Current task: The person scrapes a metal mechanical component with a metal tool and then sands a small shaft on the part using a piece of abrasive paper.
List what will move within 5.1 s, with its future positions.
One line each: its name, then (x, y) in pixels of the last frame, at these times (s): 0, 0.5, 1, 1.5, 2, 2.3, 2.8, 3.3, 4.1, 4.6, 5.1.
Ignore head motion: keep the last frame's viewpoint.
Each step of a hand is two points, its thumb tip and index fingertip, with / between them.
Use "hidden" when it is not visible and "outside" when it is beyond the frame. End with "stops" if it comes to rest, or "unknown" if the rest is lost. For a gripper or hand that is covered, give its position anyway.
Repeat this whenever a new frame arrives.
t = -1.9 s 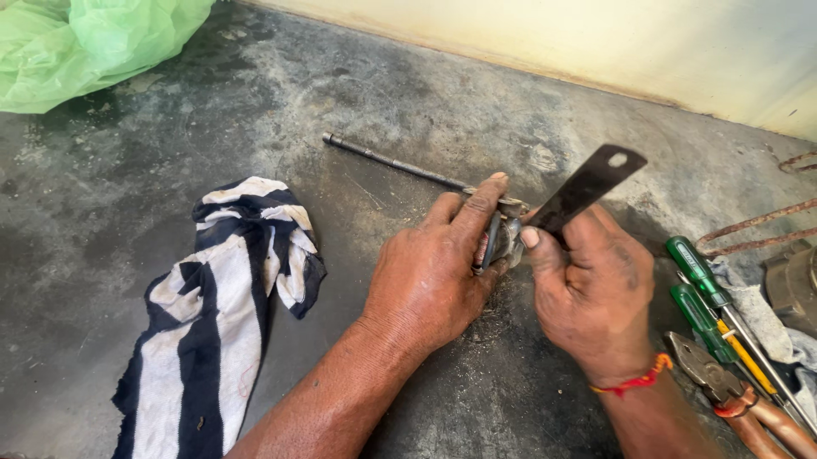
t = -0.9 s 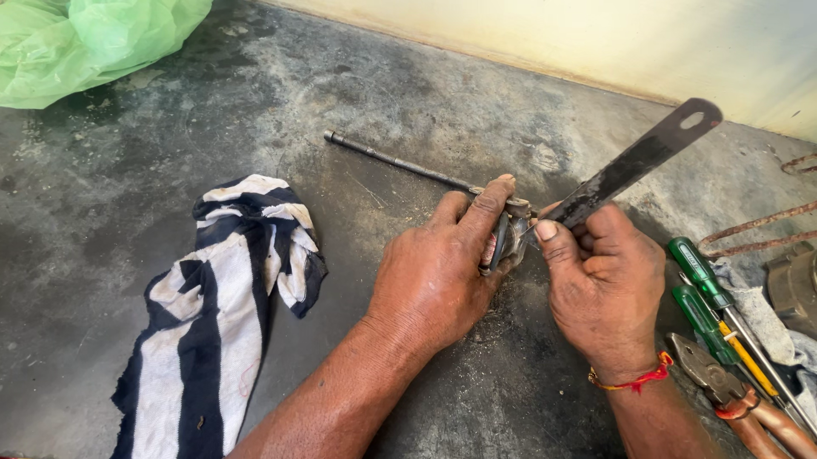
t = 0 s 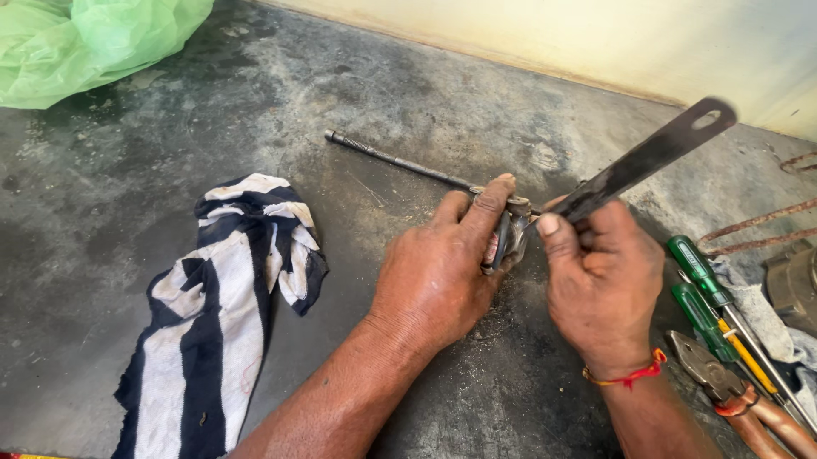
flat steel hacksaw blade: (628, 166) (601, 187) (647, 185) (616, 204) (620, 188) (585, 205) (599, 198) (612, 191) (623, 184) (626, 200) (646, 192)
left hand: (504, 264)/(501, 175) (504, 261)/(500, 170) (504, 264)/(493, 168) (499, 267)/(496, 168) (498, 264)/(494, 163) (504, 264)/(495, 164) (500, 268)/(497, 168) (504, 265)/(497, 162) (501, 267)/(488, 166) (496, 265)/(485, 164) (505, 265)/(495, 170)
right hand: (545, 212)/(556, 208) (536, 215)/(546, 211) (549, 211)/(558, 202) (529, 210)/(541, 200) (535, 222)/(549, 217) (524, 209)/(538, 206) (526, 217)/(538, 209) (545, 219)/(547, 214) (539, 221)/(547, 214) (536, 224)/(551, 215) (552, 219)/(565, 209)

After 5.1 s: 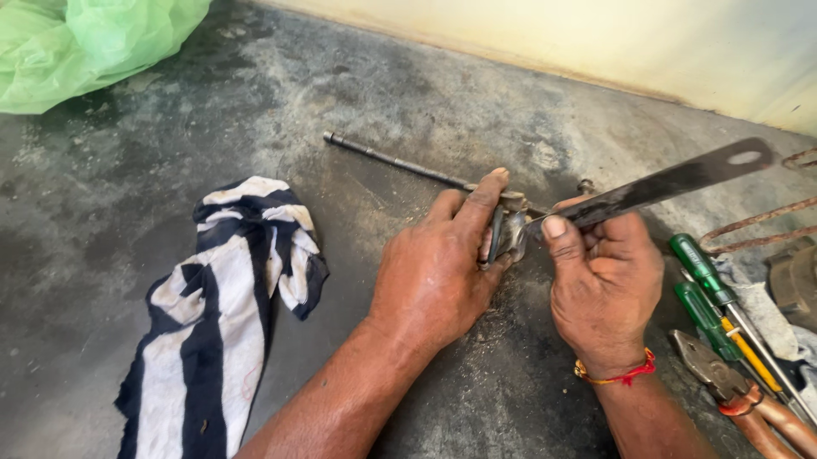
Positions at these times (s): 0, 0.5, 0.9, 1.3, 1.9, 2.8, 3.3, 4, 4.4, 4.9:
flat steel hacksaw blade: (645, 191) (628, 172) (616, 173) (618, 172) (611, 171) (717, 174) (662, 205) (587, 208) (589, 213) (594, 205)
metal valve component with black ring: (506, 232) (509, 236) (508, 236) (509, 238) (508, 241) (504, 226) (494, 237) (461, 231) stops
left hand: (504, 267)/(493, 171) (509, 267)/(503, 172) (509, 266)/(503, 172) (505, 266)/(503, 174) (503, 265)/(504, 172) (485, 250)/(529, 198) (501, 270)/(492, 179) (452, 186)/(436, 165) (464, 188)/(435, 181) (459, 189)/(441, 182)
right hand: (550, 220)/(563, 209) (544, 219)/(555, 210) (543, 217)/(556, 211) (542, 222)/(553, 212) (542, 217)/(557, 217) (600, 210)/(614, 201) (561, 226)/(576, 210) (524, 238)/(530, 218) (511, 242)/(517, 236) (511, 242)/(517, 241)

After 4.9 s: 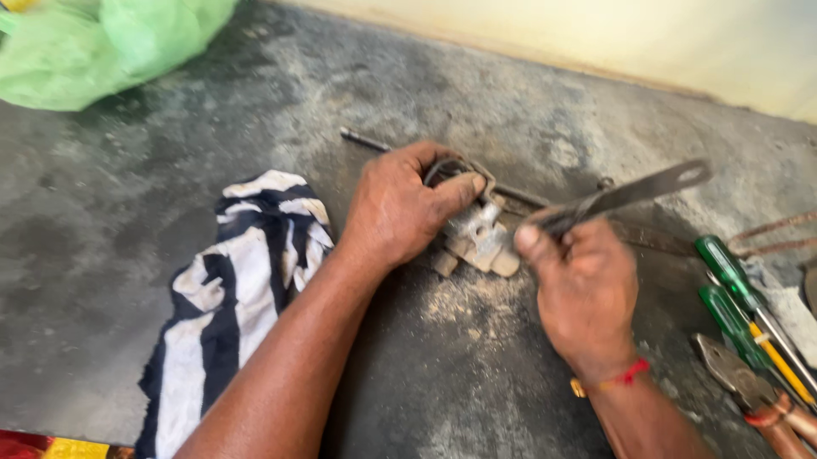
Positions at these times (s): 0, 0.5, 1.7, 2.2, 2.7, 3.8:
flat steel hacksaw blade: (613, 200) (587, 210) (601, 208) (587, 221) (593, 211) (605, 197)
right hand: (525, 237)/(532, 236) (509, 241)/(516, 234) (514, 240)/(516, 233) (509, 242)/(519, 235) (511, 245)/(515, 239) (530, 222)/(532, 229)

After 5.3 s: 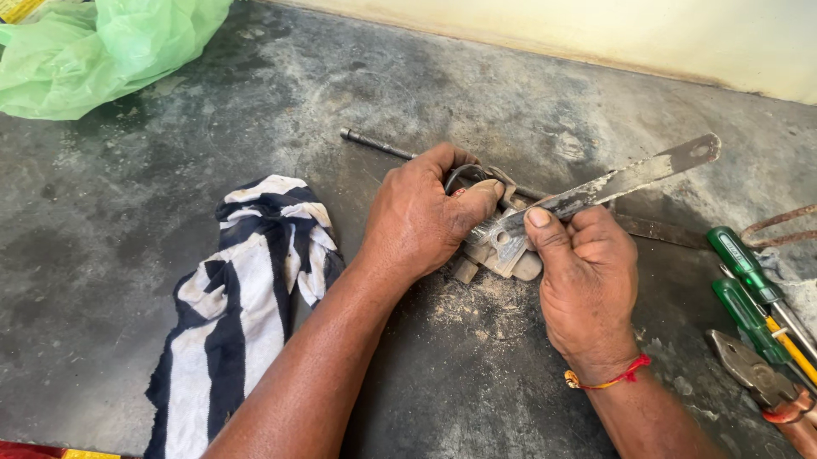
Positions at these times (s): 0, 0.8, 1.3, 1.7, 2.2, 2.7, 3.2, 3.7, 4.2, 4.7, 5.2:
flat steel hacksaw blade: (600, 190) (603, 186) (600, 180) (578, 182) (609, 195) (615, 204) (593, 217) (624, 192) (627, 211) (622, 212) (619, 213)
left hand: (497, 188)/(473, 171) (494, 190)/(472, 178) (489, 191)/(469, 181) (491, 187)/(469, 178) (492, 187)/(469, 174) (492, 192)/(469, 180) (494, 186)/(479, 171) (513, 197)/(465, 169) (522, 215)/(478, 172) (521, 212)/(481, 172) (523, 208)/(481, 165)
right hand: (539, 215)/(543, 232) (526, 220)/(535, 237) (525, 229)/(534, 242) (512, 233)/(525, 235) (528, 240)/(534, 243) (542, 240)/(543, 248) (514, 262)/(522, 255) (557, 230)/(549, 232) (543, 247)/(545, 247) (538, 259)/(536, 251) (532, 253)/(533, 250)

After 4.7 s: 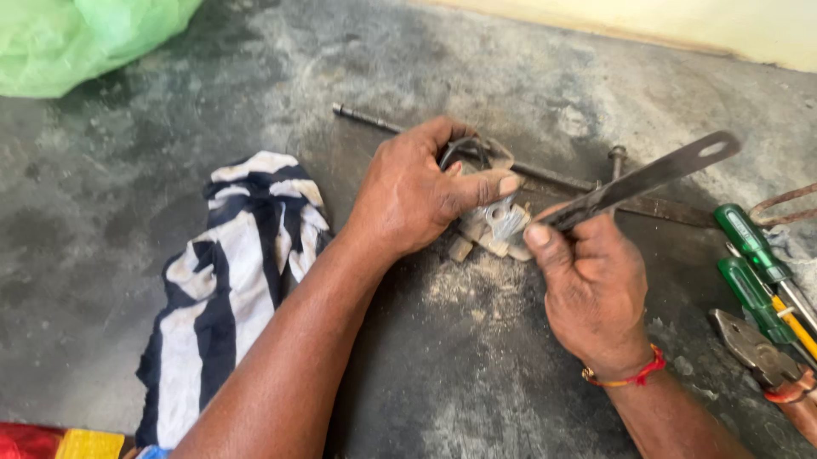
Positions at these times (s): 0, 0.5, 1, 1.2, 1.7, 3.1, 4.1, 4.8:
flat steel hacksaw blade: (625, 186) (622, 187) (619, 191) (629, 187) (566, 213) (597, 190) (584, 193) (621, 171)
right hand: (537, 236)/(535, 228) (530, 230)/(532, 227) (528, 228)/(536, 221) (527, 229)/(535, 225) (500, 251)/(506, 245) (515, 238)/(517, 226) (508, 234)/(519, 225) (527, 223)/(529, 217)

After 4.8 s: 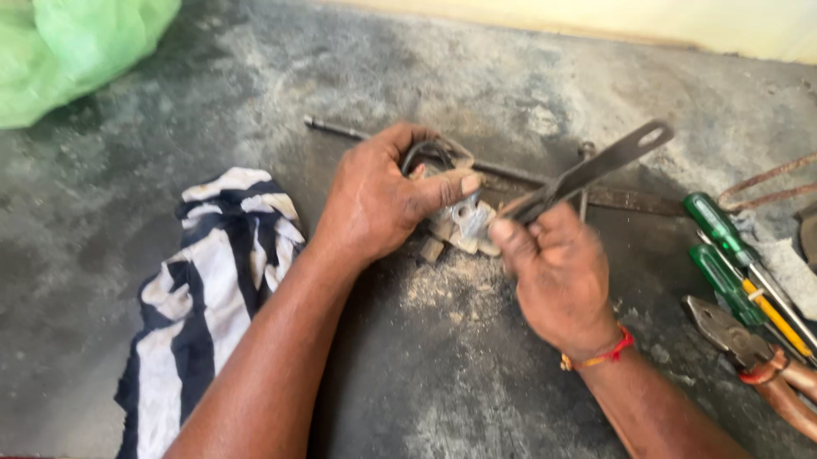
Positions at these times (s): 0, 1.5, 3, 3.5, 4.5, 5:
flat steel hacksaw blade: (582, 175) (579, 178) (567, 185) (576, 176) (655, 257) (607, 236)
left hand: (477, 187)/(438, 153) (477, 185)/(435, 148) (479, 188)/(437, 154) (476, 186)/(434, 149) (451, 142)/(432, 152) (445, 146)/(425, 150)
right hand: (498, 230)/(501, 225) (501, 224)/(495, 214) (497, 226)/(493, 222) (492, 222)/(492, 221) (608, 200)/(609, 168) (619, 226)/(614, 136)

